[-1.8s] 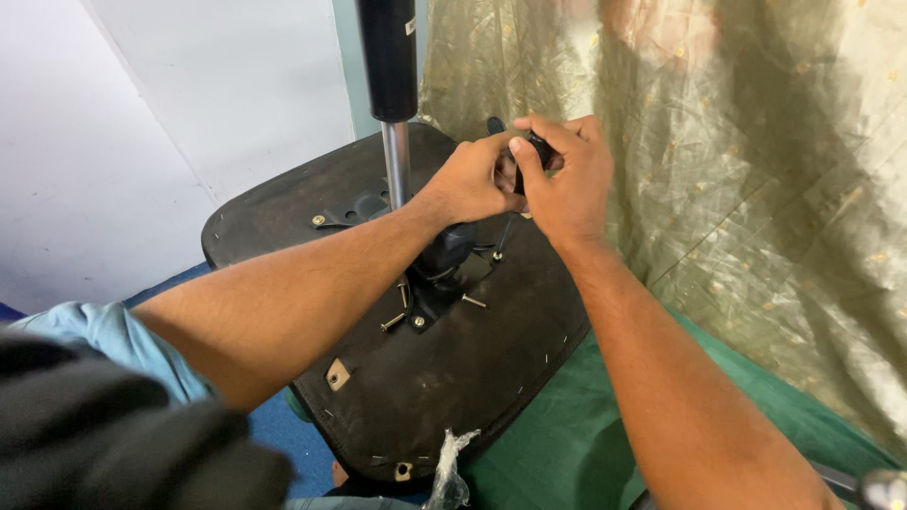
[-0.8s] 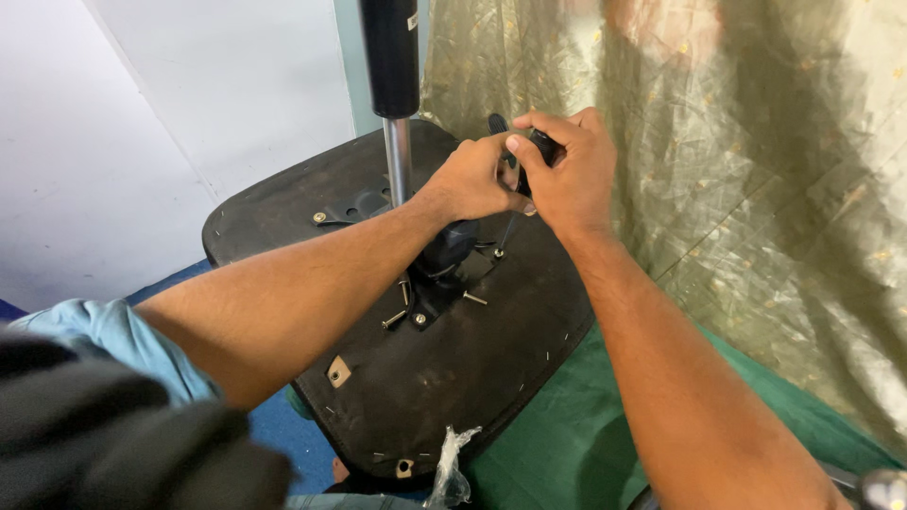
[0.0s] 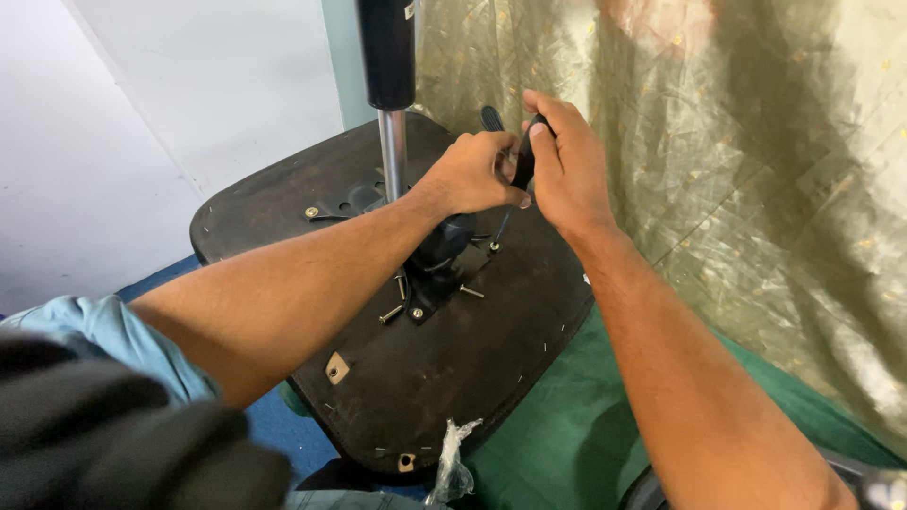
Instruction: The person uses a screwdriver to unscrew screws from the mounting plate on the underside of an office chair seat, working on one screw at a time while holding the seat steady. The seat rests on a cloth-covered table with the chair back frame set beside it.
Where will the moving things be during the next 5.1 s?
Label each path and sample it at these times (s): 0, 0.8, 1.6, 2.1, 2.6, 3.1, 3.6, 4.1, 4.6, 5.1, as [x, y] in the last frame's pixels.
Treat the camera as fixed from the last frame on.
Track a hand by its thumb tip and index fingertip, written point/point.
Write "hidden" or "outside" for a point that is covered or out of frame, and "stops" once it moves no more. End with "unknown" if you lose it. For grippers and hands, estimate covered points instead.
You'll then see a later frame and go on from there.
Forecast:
black-handled screwdriver: [522, 173] [510, 175] [500, 181] [499, 181] [496, 182] [493, 183] [497, 184] [507, 190] [499, 183] [496, 192]
left hand: [523, 207]/[509, 172] [509, 200]/[507, 180] [501, 201]/[502, 187] [498, 203]/[494, 191] [490, 197]/[492, 192] [493, 205]/[488, 195] [491, 204]/[490, 196] [497, 214]/[494, 200] [500, 212]/[492, 194] [497, 205]/[492, 194]
right hand: [536, 124]/[526, 97] [504, 139]/[516, 115] [505, 148]/[510, 104] [499, 149]/[506, 103] [500, 148]/[513, 100] [494, 138]/[509, 106] [486, 141]/[508, 126] [494, 158]/[524, 134] [492, 149]/[503, 117] [504, 156]/[517, 109]

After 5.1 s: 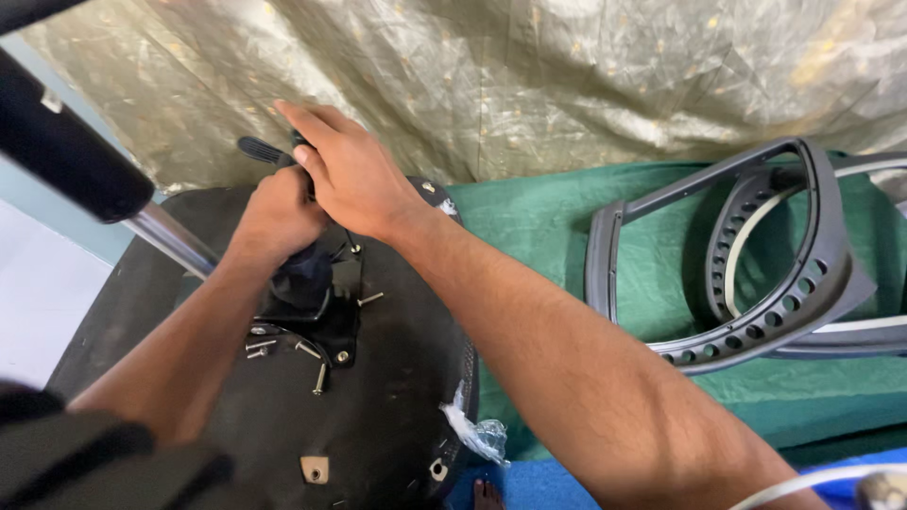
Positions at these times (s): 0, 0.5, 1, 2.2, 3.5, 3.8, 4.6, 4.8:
black-handled screwdriver: [320, 187] [330, 175] [330, 176] [314, 175] [326, 172] [328, 174] [337, 180] [328, 183]
left hand: [331, 199]/[319, 193] [339, 197]/[325, 188] [333, 195]/[318, 190] [336, 195]/[324, 178] [334, 185]/[327, 170] [335, 192]/[330, 180] stops
right hand: [301, 150]/[277, 102] [306, 149]/[296, 105] [298, 157]/[291, 118] [293, 148]/[262, 106] [307, 149]/[290, 108] [315, 144]/[293, 103] [317, 160]/[292, 119] [302, 166]/[291, 128]

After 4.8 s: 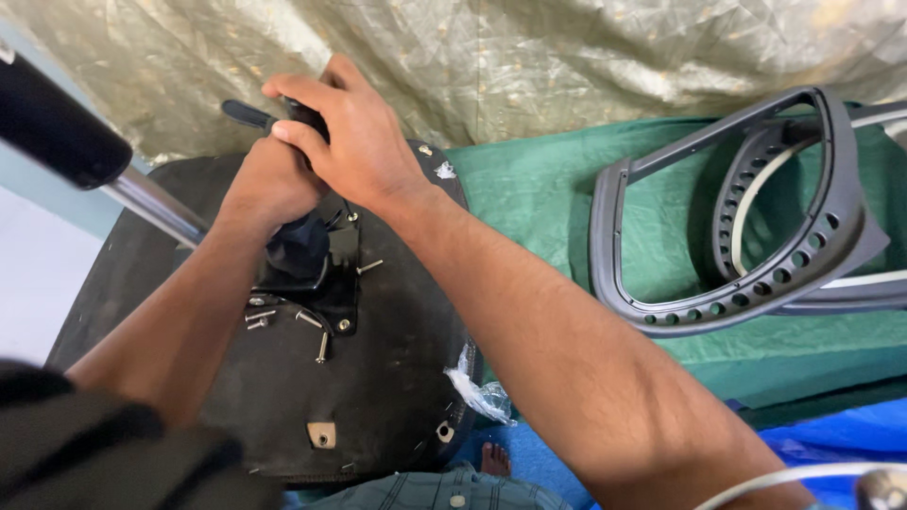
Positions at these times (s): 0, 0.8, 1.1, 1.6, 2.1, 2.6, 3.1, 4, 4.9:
black-handled screwdriver: [317, 150] [327, 142] [324, 142] [316, 141] [317, 135] [326, 138] [334, 136] [329, 143] [323, 144]
left hand: [331, 167]/[323, 148] [340, 176]/[316, 174] [336, 164]/[318, 159] [332, 160]/[312, 146] [337, 159]/[321, 149] [339, 161]/[323, 151] [345, 167]/[328, 159] [333, 163]/[321, 160] [326, 163]/[321, 155]
right hand: [289, 131]/[274, 89] [307, 111]/[281, 59] [287, 110]/[274, 71] [280, 115]/[267, 74] [286, 113]/[270, 68] [293, 113]/[281, 65] [302, 119]/[302, 71] [300, 120]/[283, 74] [304, 111]/[268, 64]

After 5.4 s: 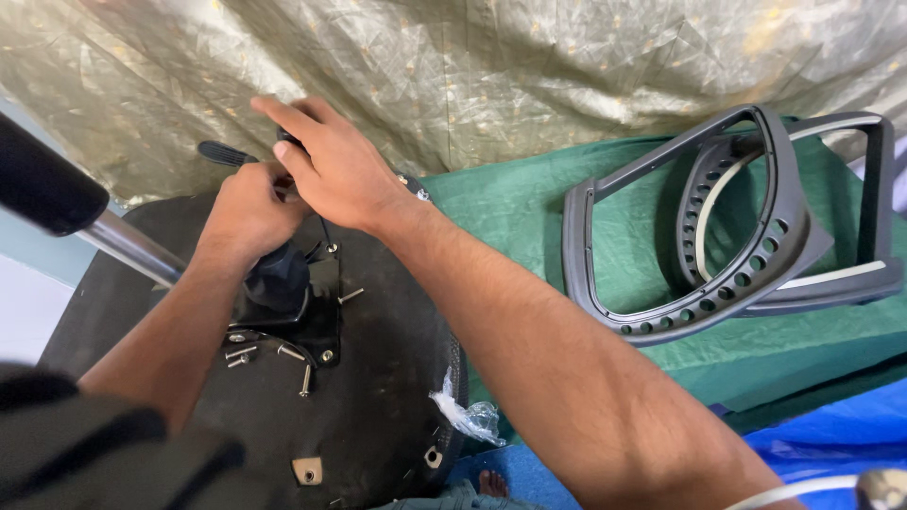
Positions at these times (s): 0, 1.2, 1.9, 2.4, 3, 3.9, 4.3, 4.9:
black-handled screwdriver: [305, 181] [293, 179] [307, 173] [309, 183] [298, 179] [275, 330] [275, 339] [280, 341]
left hand: [306, 199]/[297, 190] [304, 193]/[292, 180] [322, 185]/[312, 179] [324, 190]/[316, 181] [323, 213]/[316, 193] [311, 347]/[314, 330] [315, 355]/[319, 331] [331, 384]/[326, 369]
right hand: [283, 148]/[256, 102] [245, 138]/[237, 116] [278, 130]/[248, 98] [277, 156]/[247, 108] [242, 161]/[267, 117] [197, 323]/[208, 277] [203, 338]/[193, 296] [203, 343]/[194, 309]

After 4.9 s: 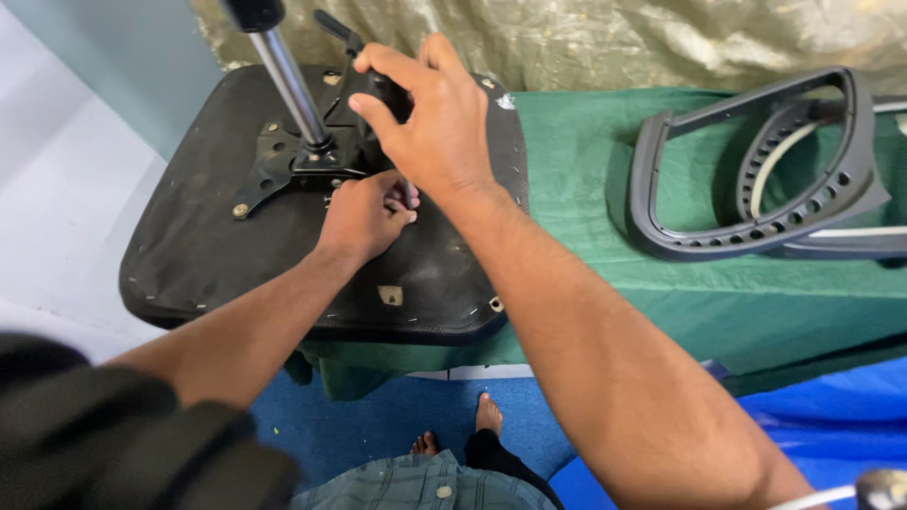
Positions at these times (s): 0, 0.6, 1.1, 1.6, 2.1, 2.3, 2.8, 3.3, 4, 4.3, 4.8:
black-handled screwdriver: [393, 144] [377, 146] [359, 152] [376, 149] [376, 149] [374, 150] [393, 137] [358, 154] [373, 147] [384, 142] [383, 134]
left hand: [408, 217]/[407, 202] [400, 220]/[406, 211] [406, 229]/[407, 206] [411, 227]/[402, 218] [405, 228]/[406, 220] [409, 225]/[400, 217] [405, 223]/[409, 219] [415, 213]/[417, 169] [418, 208]/[406, 178] [420, 225]/[409, 216] [412, 221]/[408, 215]
right hand: [357, 100]/[365, 59] [352, 118]/[336, 77] [329, 134]/[319, 98] [344, 125]/[341, 80] [364, 129]/[349, 81] [357, 130]/[344, 82] [373, 112]/[367, 60] [339, 152]/[321, 99] [359, 130]/[355, 64] [383, 105]/[363, 48] [374, 113]/[361, 68]

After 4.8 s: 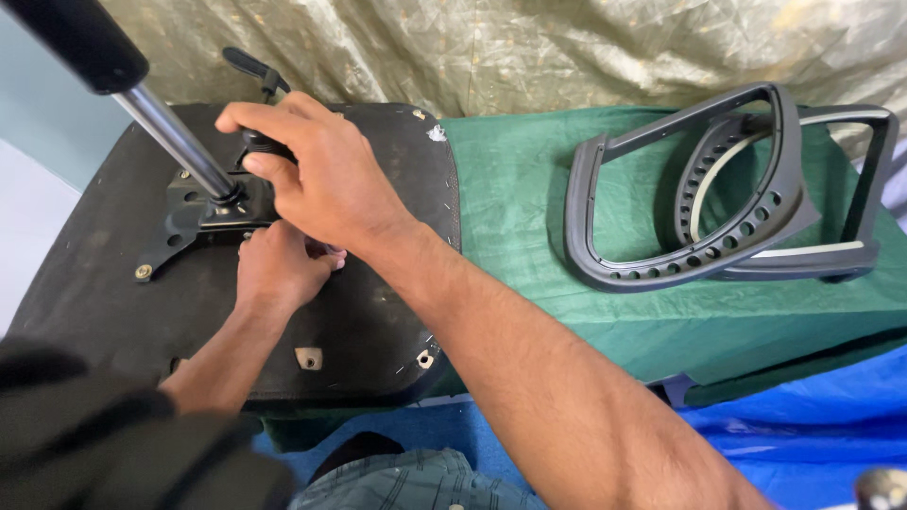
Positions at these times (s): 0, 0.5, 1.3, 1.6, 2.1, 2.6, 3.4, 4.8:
black-handled screwdriver: [282, 177] [301, 172] [290, 175] [215, 220] [177, 291] [188, 309] [91, 304] outside
left hand: [336, 261]/[331, 254] [329, 258]/[333, 252] [292, 273]/[303, 260] [246, 319]/[254, 306] [235, 362]/[237, 353] [227, 376]/[228, 361] [166, 372]/[163, 354] [37, 337]/[51, 328]
right hand: [254, 163]/[225, 117] [256, 149]/[256, 107] [227, 127]/[250, 68] [119, 196]/[138, 141] [88, 329]/[71, 272] [116, 334]/[94, 282] outside outside

